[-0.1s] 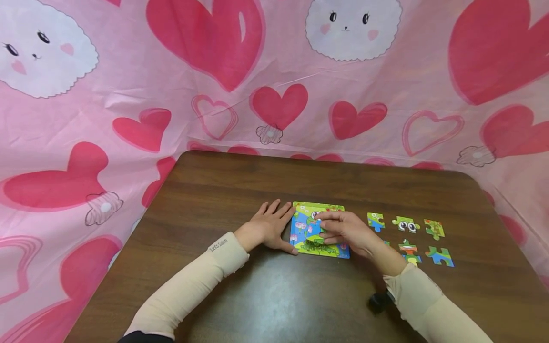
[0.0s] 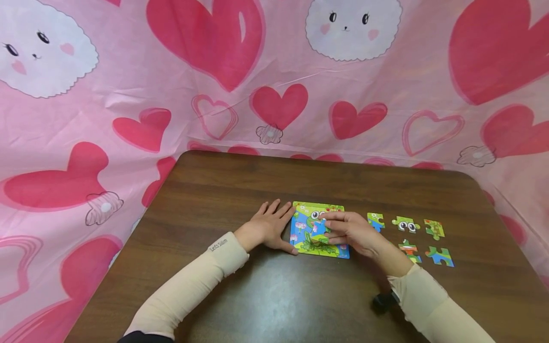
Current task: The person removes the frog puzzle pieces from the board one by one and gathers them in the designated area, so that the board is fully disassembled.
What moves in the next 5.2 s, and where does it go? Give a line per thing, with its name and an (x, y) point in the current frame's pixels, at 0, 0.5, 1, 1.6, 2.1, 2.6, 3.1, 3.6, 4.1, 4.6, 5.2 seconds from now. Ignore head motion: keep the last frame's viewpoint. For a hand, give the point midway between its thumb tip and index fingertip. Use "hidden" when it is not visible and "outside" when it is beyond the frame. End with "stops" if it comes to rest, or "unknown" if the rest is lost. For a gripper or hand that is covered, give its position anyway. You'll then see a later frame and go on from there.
blue corner puzzle piece with lotus and lily pad edge: (320, 232) (353, 236) (388, 252) (390, 275) (385, 279) stops
right hand: (322, 223) (348, 223) (384, 241) (390, 263) (385, 265) (385, 264) (389, 264) (391, 259) (365, 227) (333, 217) (310, 222)

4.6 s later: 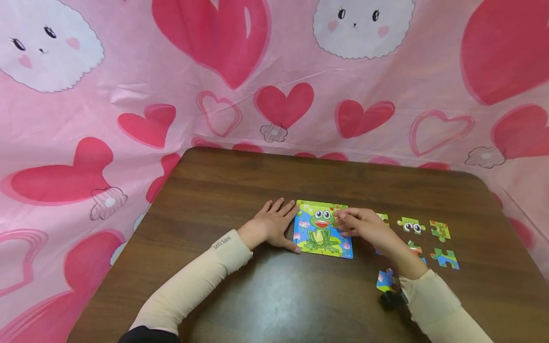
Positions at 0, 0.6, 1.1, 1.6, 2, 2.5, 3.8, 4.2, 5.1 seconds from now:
green frog belly puzzle piece: (322, 241) (322, 241) (322, 241) (322, 241) (322, 241) (322, 241) (321, 239) (322, 239) (355, 231)
right hand: (337, 217) (314, 221) (313, 228) (317, 234) (317, 234) (316, 235) (315, 236) (314, 234) (352, 221)

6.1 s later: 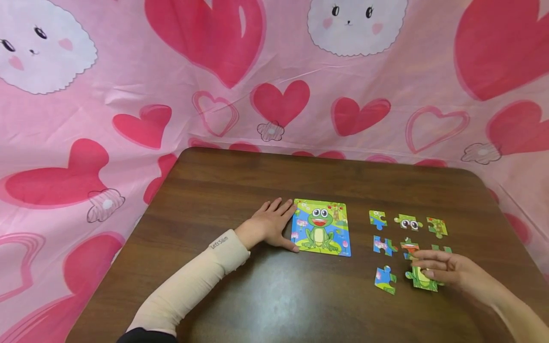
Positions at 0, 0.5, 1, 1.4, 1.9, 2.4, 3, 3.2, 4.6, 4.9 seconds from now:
green frog belly puzzle piece: (423, 278) (423, 288) stops
right hand: (422, 265) (422, 276) (430, 272) (428, 255) (395, 232) (363, 225) (342, 225) (339, 226) (336, 227) (345, 223)

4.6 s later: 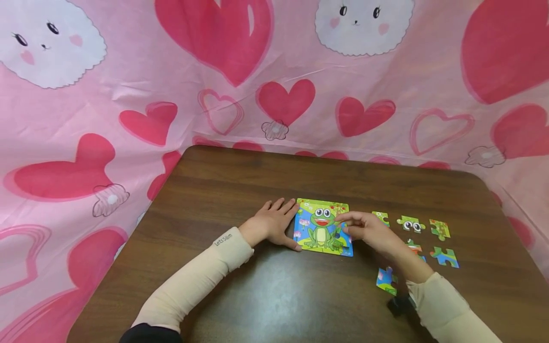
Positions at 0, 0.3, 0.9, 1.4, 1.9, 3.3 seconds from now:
blue corner puzzle piece with frog leg: (342, 239) (351, 234) (383, 231) (413, 240) (447, 261) (460, 288)
right hand: (339, 227) (348, 222) (380, 222) (411, 229) (443, 250) (462, 279)

